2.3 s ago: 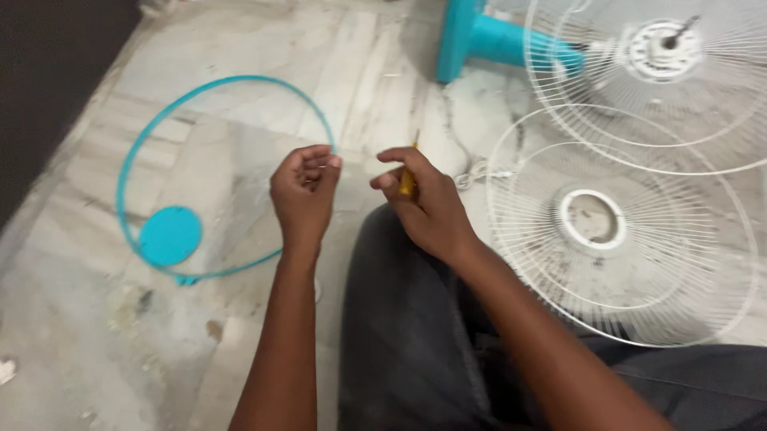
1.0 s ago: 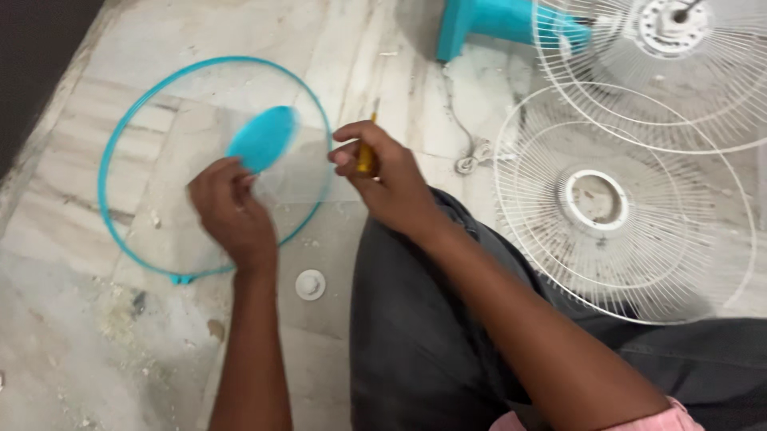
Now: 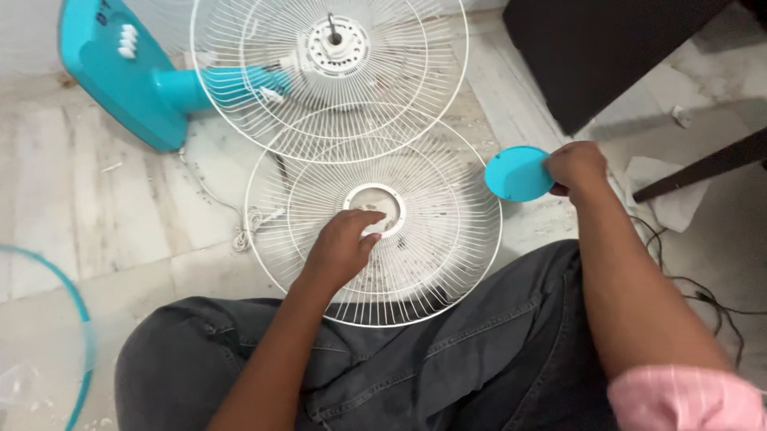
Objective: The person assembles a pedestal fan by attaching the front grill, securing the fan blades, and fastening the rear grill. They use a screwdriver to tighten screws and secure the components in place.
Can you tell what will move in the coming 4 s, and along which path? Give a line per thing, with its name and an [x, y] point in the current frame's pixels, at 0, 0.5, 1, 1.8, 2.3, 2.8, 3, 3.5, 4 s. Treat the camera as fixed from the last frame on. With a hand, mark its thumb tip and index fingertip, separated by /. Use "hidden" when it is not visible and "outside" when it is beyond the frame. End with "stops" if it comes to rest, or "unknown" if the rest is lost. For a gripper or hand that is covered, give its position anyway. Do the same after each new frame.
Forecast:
yellow-handled screwdriver: hidden hidden hidden [484, 198] [518, 121] [407, 182] [396, 211] [388, 213] [375, 203]
round turquoise cap: [519, 174] [489, 200] [412, 209] [412, 209] [412, 209] [412, 209] [412, 209] [371, 194] [370, 192]
left hand: [380, 235]/[382, 214] [371, 239]/[379, 217] [380, 249]/[383, 229] [383, 243]/[388, 232] [374, 230]/[390, 224] [351, 234]/[352, 227] [349, 218]/[356, 207] [354, 229]/[348, 189] [353, 228]/[344, 194]
right hand: [550, 164]/[548, 163] [522, 188]/[523, 193] [499, 161]/[502, 184] [493, 183]/[485, 195] [493, 129]/[504, 130] [404, 196]/[406, 188] [402, 221]/[387, 204] [408, 220]/[376, 200] [388, 220]/[367, 197]

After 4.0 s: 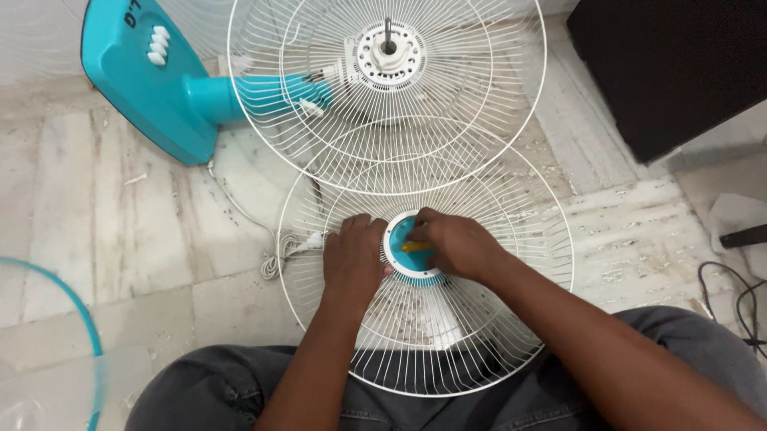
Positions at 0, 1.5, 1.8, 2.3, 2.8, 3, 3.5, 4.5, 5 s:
yellow-handled screwdriver: [417, 247] [444, 217] [447, 227] [447, 227] [431, 256] [413, 272] [419, 280] stops
left hand: [389, 271]/[382, 232] [388, 271]/[380, 231] [384, 271]/[376, 230] [389, 254]/[394, 240] [379, 301]/[395, 257] [383, 296]/[396, 255] [396, 263]/[400, 248] [399, 291]/[397, 254] [397, 287]/[391, 258]
right hand: [430, 267]/[408, 238] [452, 252]/[449, 207] [449, 269]/[440, 220] [450, 273]/[446, 227] [437, 269]/[421, 244] [438, 281]/[405, 253] [448, 285]/[407, 256] stops

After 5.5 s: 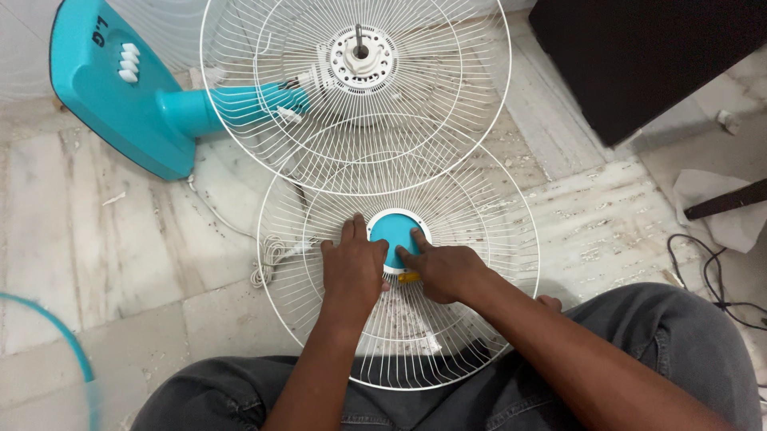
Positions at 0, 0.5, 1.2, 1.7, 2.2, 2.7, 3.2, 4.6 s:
yellow-handled screwdriver: [409, 277] [411, 276] [410, 274] [410, 274] [418, 255] [418, 249] [415, 243] [402, 241]
left hand: [387, 285]/[378, 254] [388, 283]/[379, 257] [387, 287]/[380, 261] [384, 286]/[379, 262] [387, 287]/[383, 260] [384, 284]/[383, 262] [382, 284]/[380, 259] [385, 285]/[365, 208]
right hand: [435, 280]/[399, 251] [436, 279]/[398, 248] [436, 277]/[399, 250] [437, 275]/[399, 251] [443, 268]/[402, 242] [441, 257]/[410, 244] [431, 252]/[412, 240] [412, 262]/[396, 235]

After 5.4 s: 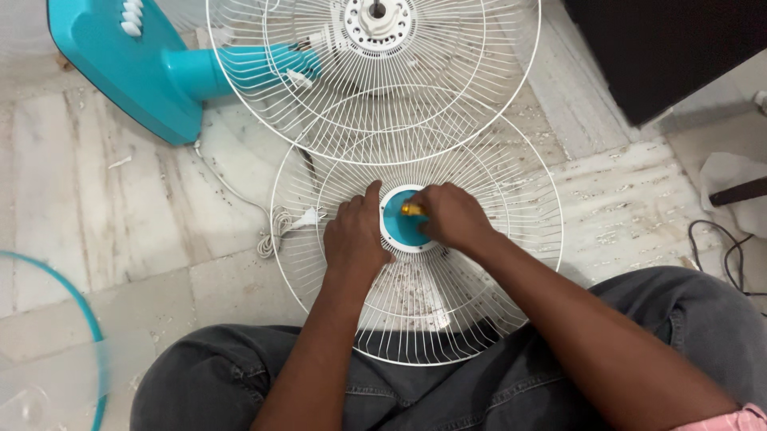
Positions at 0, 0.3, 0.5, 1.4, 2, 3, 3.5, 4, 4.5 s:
yellow-handled screwdriver: [413, 210] [407, 202] [383, 207] outside outside [395, 250] [415, 196] [413, 187] [415, 187]
left hand: [393, 260]/[377, 183] [390, 237]/[378, 185] [363, 218]/[348, 189] outside outside [331, 252]/[328, 250] [359, 210]/[361, 213] [365, 207]/[363, 213] [366, 208]/[365, 212]
right hand: [424, 232]/[414, 206] [407, 218]/[402, 197] [372, 224]/[372, 207] outside outside [362, 262]/[355, 251] [387, 206]/[399, 204] [393, 195]/[403, 195] [395, 194]/[409, 192]

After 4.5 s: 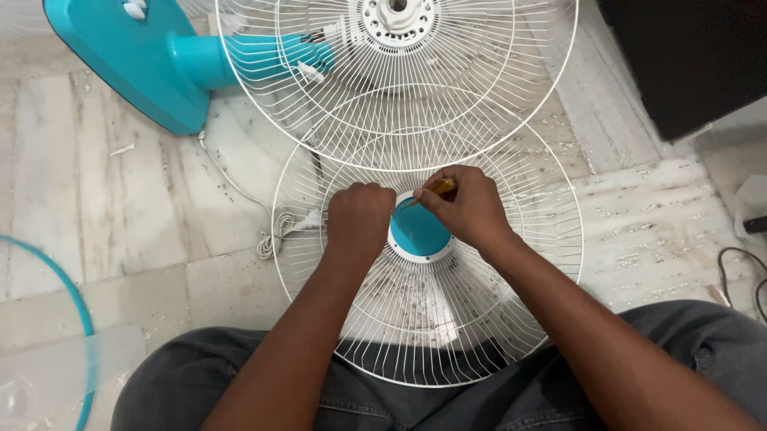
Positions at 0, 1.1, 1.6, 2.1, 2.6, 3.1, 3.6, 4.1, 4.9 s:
yellow-handled screwdriver: [437, 189] [441, 194] [448, 183] [403, 202] [413, 192] [410, 200] [406, 201] [403, 207] [414, 197]
left hand: [384, 206]/[383, 211] [377, 205]/[379, 209] [381, 201]/[384, 204] [388, 219]/[383, 201] [390, 221]/[384, 203] [376, 199]/[382, 200] [377, 199]/[382, 198] [378, 197]/[382, 198] [382, 204]/[385, 206]
right hand: [416, 195]/[430, 193] [420, 203]/[431, 199] [422, 189]/[437, 199] [404, 211]/[403, 204] [404, 203]/[399, 198] [405, 212]/[400, 205] [407, 214]/[400, 203] [410, 215]/[398, 202] [404, 207]/[401, 201]

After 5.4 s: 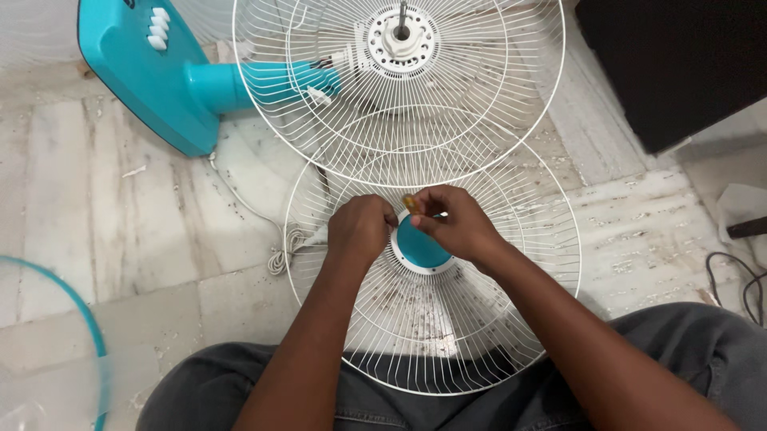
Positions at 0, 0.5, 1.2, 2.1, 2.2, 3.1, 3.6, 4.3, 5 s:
left hand: [383, 222]/[392, 225] [384, 216]/[391, 223] [385, 217]/[391, 224] [383, 215]/[389, 222] [383, 216]/[389, 222] [396, 214]/[402, 208] [399, 219]/[404, 213] [403, 225]/[407, 210] [403, 210]/[401, 211]
right hand: [410, 223]/[414, 214] [423, 208]/[418, 197] [425, 208]/[419, 199] [426, 208]/[419, 199] [426, 209]/[419, 199] [410, 215]/[415, 208] [408, 218]/[418, 212] [401, 214]/[406, 198] [407, 210]/[406, 189]

